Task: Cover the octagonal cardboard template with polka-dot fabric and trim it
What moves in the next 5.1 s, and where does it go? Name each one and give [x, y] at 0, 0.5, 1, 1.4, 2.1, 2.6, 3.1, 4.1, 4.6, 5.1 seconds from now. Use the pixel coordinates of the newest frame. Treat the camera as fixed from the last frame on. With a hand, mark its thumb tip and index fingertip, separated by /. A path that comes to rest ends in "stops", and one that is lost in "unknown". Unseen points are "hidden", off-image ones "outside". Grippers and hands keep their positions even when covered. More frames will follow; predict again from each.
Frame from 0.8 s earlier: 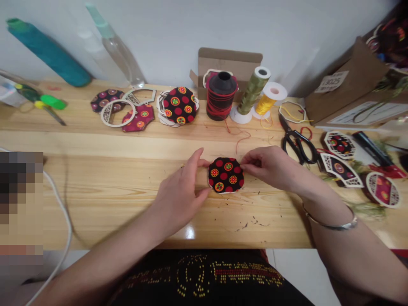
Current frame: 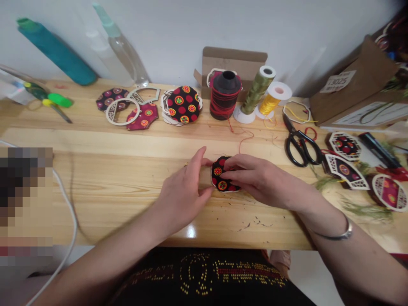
left hand: [207, 184]/[208, 148] [207, 184]/[207, 147] [208, 184]/[206, 148] [208, 185]/[208, 148] [208, 184]/[207, 148] [206, 180]/[209, 148] [220, 187]/[228, 170] [220, 185]/[217, 145] stops
right hand: [234, 182]/[219, 184] [237, 185]/[222, 192] [236, 185]/[222, 190] [233, 180]/[214, 178] [232, 181]/[213, 176] [250, 158]/[231, 152] [254, 166]/[243, 179] [249, 171]/[247, 186] stops

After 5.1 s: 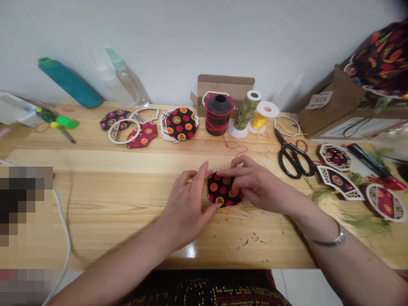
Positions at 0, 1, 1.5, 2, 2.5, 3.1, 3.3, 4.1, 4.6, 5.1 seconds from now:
black polka-dot fabric piece with octagonal template: [225, 189] [228, 188] [225, 188] [226, 188] [226, 190] [226, 185] [226, 183] [233, 183] [232, 187] [232, 192]
left hand: [217, 201]/[211, 161] [220, 201]/[223, 181] [221, 205]/[229, 204] [224, 203]/[212, 163] [213, 189]/[203, 157] [214, 181]/[201, 154] [228, 181]/[216, 161] [237, 184]/[238, 172] [230, 172]/[230, 171] [232, 177]/[229, 172]
right hand: [246, 186]/[240, 201] [259, 178]/[254, 192] [261, 195]/[263, 214] [237, 200]/[227, 155] [231, 204]/[220, 161] [231, 199]/[223, 151] [236, 195]/[236, 137] [236, 167]/[237, 171] [234, 169]/[237, 174] [232, 175]/[236, 180]

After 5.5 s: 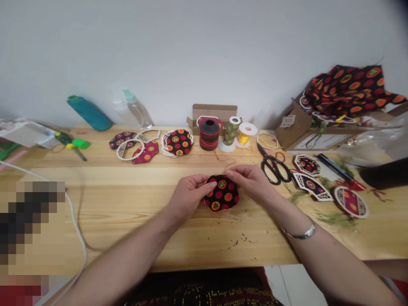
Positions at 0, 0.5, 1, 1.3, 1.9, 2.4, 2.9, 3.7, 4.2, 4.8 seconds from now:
black polka-dot fabric piece with octagonal template: [221, 192] [217, 183] [213, 177] [214, 177] [215, 178] [215, 178] [213, 181] [219, 188] [218, 187] [215, 179]
left hand: [220, 182]/[220, 182] [209, 169]/[214, 173] [215, 179]/[216, 176] [216, 178]/[217, 176] [217, 180]/[218, 176] [216, 177]/[217, 173] [216, 178]/[216, 174] [220, 186]/[222, 180] [221, 184]/[221, 182] [218, 181]/[218, 178]
right hand: [225, 172]/[225, 182] [221, 179]/[228, 186] [232, 159]/[229, 181] [222, 177]/[227, 187] [220, 179]/[228, 188] [220, 178]/[229, 188] [224, 169]/[225, 184] [227, 167]/[227, 178] [219, 177]/[221, 181] [231, 161]/[228, 179]

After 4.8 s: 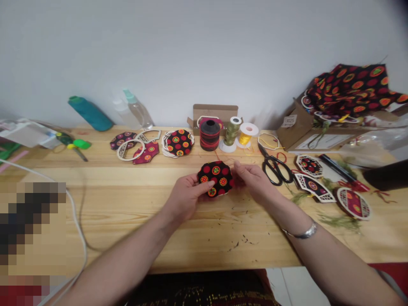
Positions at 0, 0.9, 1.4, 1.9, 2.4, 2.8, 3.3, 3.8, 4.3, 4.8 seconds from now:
black polka-dot fabric piece with octagonal template: [215, 179] [216, 180] [219, 183] [219, 186] [223, 192] [218, 185] [210, 178] stops
black scissors: [275, 165] [275, 165] [275, 165] [275, 165] [275, 165] [275, 165] [270, 163] [265, 149] [243, 176] [244, 177]
left hand: [219, 182]/[218, 178] [216, 178]/[218, 175] [209, 170]/[214, 175] [216, 178]/[219, 178] [222, 186]/[224, 184] [219, 183]/[219, 179] [212, 176]/[211, 172] [210, 176]/[212, 171] [210, 174]/[212, 166] [211, 175]/[214, 168]
right hand: [232, 161]/[229, 180] [224, 171]/[227, 182] [225, 173]/[228, 180] [222, 176]/[225, 182] [225, 173]/[229, 182] [274, 137]/[269, 161] [273, 166]/[275, 161] [264, 160]/[263, 149] [233, 193]/[235, 169] [235, 192]/[237, 171]

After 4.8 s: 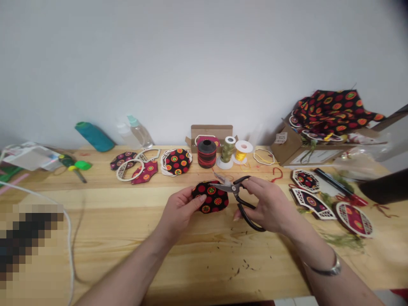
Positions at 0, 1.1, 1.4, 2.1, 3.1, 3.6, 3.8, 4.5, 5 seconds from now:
black scissors: [241, 196] [246, 196] [242, 197] [255, 184] [252, 198] [249, 200] [249, 199] [248, 196] [245, 194]
left hand: [209, 194]/[212, 187] [207, 196]/[209, 189] [208, 196]/[210, 189] [207, 196]/[209, 188] [201, 192]/[203, 185] stops
right hand: [233, 212]/[235, 189] [236, 210]/[238, 197] [234, 211]/[234, 190] [246, 185]/[241, 189] [248, 206]/[250, 210] [247, 207]/[246, 209] [246, 207]/[246, 208] [242, 204]/[247, 195] [241, 200]/[249, 192]

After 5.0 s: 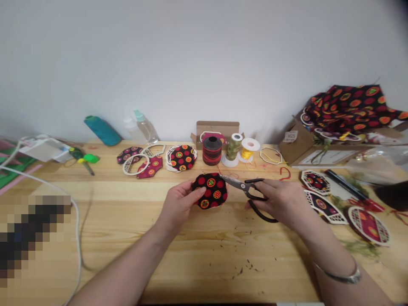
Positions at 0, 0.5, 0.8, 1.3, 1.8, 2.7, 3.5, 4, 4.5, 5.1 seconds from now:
black polka-dot fabric piece with octagonal template: [210, 190] [211, 190] [213, 193] [214, 194] [214, 195] [213, 191] [214, 190] [217, 197] [226, 213] [226, 214]
black scissors: [251, 193] [255, 191] [251, 194] [249, 194] [249, 194] [262, 184] [268, 186] stops
left hand: [207, 188]/[208, 181] [208, 188]/[209, 180] [211, 190]/[212, 183] [213, 191]/[214, 185] [213, 193]/[213, 186] [210, 189]/[211, 184] [208, 196]/[212, 181] [214, 200]/[219, 188] [221, 208]/[228, 204] [216, 192]/[224, 201]
right hand: [246, 199]/[254, 192] [245, 199]/[255, 196] [241, 203]/[249, 192] [239, 204]/[249, 190] [243, 199]/[252, 189] [247, 184]/[254, 189] [269, 190]/[273, 194] [269, 184]/[278, 191] [235, 197]/[233, 202] [235, 198]/[239, 206]

